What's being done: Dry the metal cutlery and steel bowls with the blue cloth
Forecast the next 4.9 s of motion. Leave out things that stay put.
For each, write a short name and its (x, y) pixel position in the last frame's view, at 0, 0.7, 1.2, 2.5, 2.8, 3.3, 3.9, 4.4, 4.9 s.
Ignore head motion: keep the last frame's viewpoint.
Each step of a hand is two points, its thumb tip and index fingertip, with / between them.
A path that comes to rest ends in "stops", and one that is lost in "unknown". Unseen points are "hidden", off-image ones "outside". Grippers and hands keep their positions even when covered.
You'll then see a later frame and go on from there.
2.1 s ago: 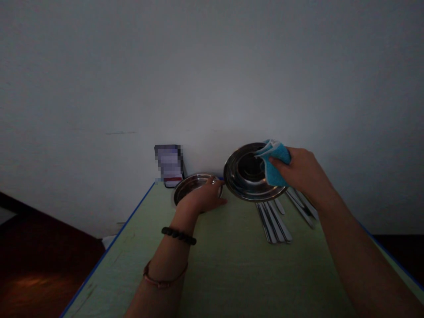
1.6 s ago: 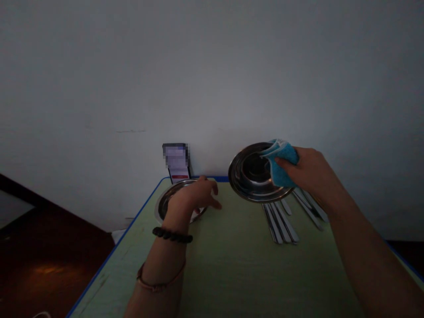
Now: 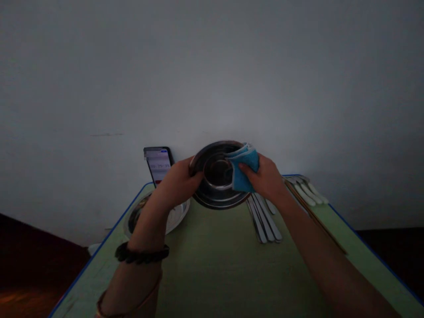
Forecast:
steel bowl: (222, 175) (222, 162) (230, 193) (223, 192) (225, 184) (216, 183) (220, 207) (219, 177) (216, 178)
blue cloth: (243, 168) (249, 159) (239, 170) (241, 175) (245, 176) (241, 176) (242, 189) (246, 181) (241, 176)
left hand: (206, 173)/(210, 175) (211, 169)/(211, 180) (217, 181)/(205, 201) (212, 175)/(201, 193) (213, 172)/(202, 189) (207, 158)/(205, 164) (223, 174)/(230, 168) (203, 155)/(207, 148) (203, 155)/(205, 148)
right hand: (242, 164)/(241, 163) (246, 157)/(248, 162) (237, 169)/(240, 169) (237, 163)/(243, 164) (243, 164)/(248, 164) (236, 166)/(244, 166) (231, 179)/(237, 175) (240, 169)/(247, 174) (236, 164)/(243, 174)

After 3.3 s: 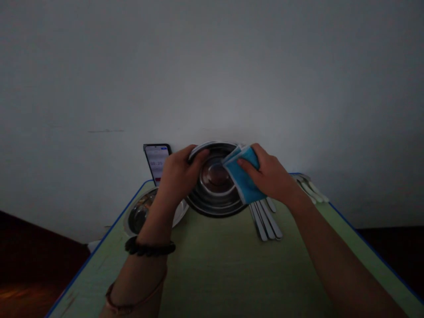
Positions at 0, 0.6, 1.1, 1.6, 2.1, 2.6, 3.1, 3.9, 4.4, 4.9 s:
steel bowl: (218, 179) (222, 204) (220, 173) (218, 175) (221, 193) (213, 158) (224, 193) (229, 175) (225, 166) (243, 174)
blue cloth: (244, 173) (245, 186) (248, 178) (243, 172) (246, 182) (240, 169) (241, 178) (255, 158) (241, 152) (226, 161)
left hand: (209, 154)/(207, 160) (225, 170)/(232, 164) (205, 150)/(209, 144) (205, 151)/(207, 144) (216, 169)/(221, 160) (195, 144)/(194, 132) (219, 166)/(225, 157) (211, 155)/(219, 156) (207, 145)/(213, 138) unknown
right hand: (239, 163)/(246, 163) (233, 176)/(240, 172) (243, 166)/(249, 171) (239, 161)/(246, 171) (239, 172)/(246, 178) (240, 160)/(247, 174) (237, 169)/(243, 174) (258, 148)/(256, 157) (261, 141)/(245, 149) (230, 161)/(221, 146)

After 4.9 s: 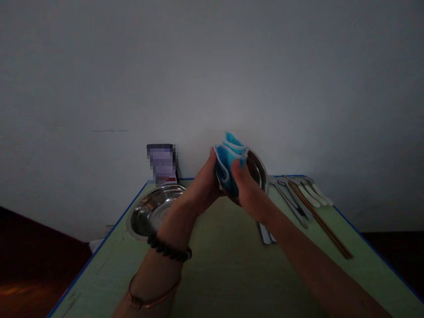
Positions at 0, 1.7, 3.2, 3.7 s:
steel bowl: (246, 176) (219, 172) (243, 197) (235, 179)
blue cloth: (230, 163) (266, 142) (249, 172) (237, 164)
right hand: (234, 162)/(225, 147) (279, 139)/(259, 135) (244, 168)/(252, 160) (242, 186)/(236, 165)

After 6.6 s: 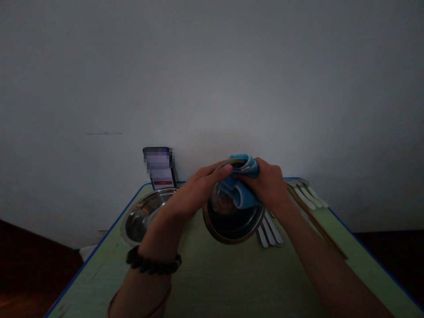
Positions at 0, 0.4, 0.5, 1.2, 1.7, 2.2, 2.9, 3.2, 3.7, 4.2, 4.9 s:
steel bowl: (234, 201) (226, 169) (226, 169) (223, 168) (231, 200) (229, 186) (228, 178) (229, 190) (221, 218) (220, 220) (224, 221)
blue cloth: (243, 182) (239, 177) (240, 177) (243, 175) (242, 183) (247, 178) (248, 177) (247, 180) (242, 207) (240, 216) (240, 216)
right hand: (236, 173)/(246, 170) (239, 168)/(240, 169) (240, 170)/(241, 170) (244, 165)/(247, 165) (240, 174)/(243, 174) (247, 171)/(248, 170) (247, 170)/(251, 172) (246, 174)/(249, 173) (235, 186)/(236, 176) (239, 189)/(239, 186) (236, 188)/(237, 179)

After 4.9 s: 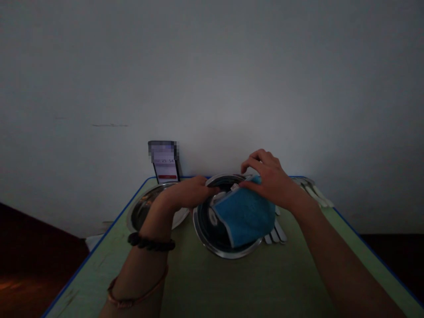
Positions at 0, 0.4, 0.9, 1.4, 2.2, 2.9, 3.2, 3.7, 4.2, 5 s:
steel bowl: (228, 216) (227, 205) (230, 199) (235, 198) (230, 189) (239, 223) (234, 197) (233, 201) (233, 218) (237, 216)
blue cloth: (244, 212) (241, 204) (241, 193) (247, 188) (241, 184) (243, 195) (246, 178) (246, 186) (244, 194) (241, 185)
left hand: (223, 190)/(215, 201) (218, 185)/(209, 198) (219, 182)/(213, 195) (223, 180)/(218, 195) (220, 169)/(210, 190) (228, 193)/(223, 204) (223, 175)/(215, 193) (227, 176)/(222, 184) (234, 186)/(227, 171) (232, 181)/(222, 183)
right hand: (241, 183)/(242, 174) (243, 190)/(247, 174) (243, 172)/(250, 168) (244, 180)/(253, 175) (238, 187)/(252, 156) (240, 191)/(244, 186) (242, 170)/(248, 176) (245, 178)/(246, 178) (239, 188)/(243, 182) (247, 187)/(249, 181)

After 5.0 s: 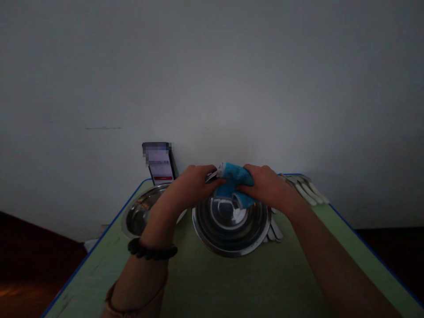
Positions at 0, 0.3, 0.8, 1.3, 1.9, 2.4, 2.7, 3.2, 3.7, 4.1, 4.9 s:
steel bowl: (231, 215) (233, 215) (237, 220) (236, 221) (235, 222) (234, 221) (234, 222) (234, 223) (233, 223) (234, 223) (235, 227)
blue cloth: (235, 184) (236, 184) (241, 191) (242, 192) (243, 193) (244, 195) (244, 195) (243, 195) (244, 196) stops
left hand: (226, 180)/(217, 183) (226, 180)/(218, 183) (228, 186)/(223, 188) (229, 187)/(222, 187) (227, 188)/(220, 188) (225, 188)/(221, 178) (224, 188)/(224, 181) (224, 188)/(222, 183) (224, 188)/(223, 185) (225, 189)/(221, 188) (225, 192)/(223, 191)
right hand: (241, 187)/(244, 180) (240, 189)/(244, 178) (234, 194)/(241, 180) (234, 189)/(240, 182) (235, 187)/(243, 186) (235, 187)/(245, 186) (236, 188)/(244, 186) (235, 189)/(243, 186) stops

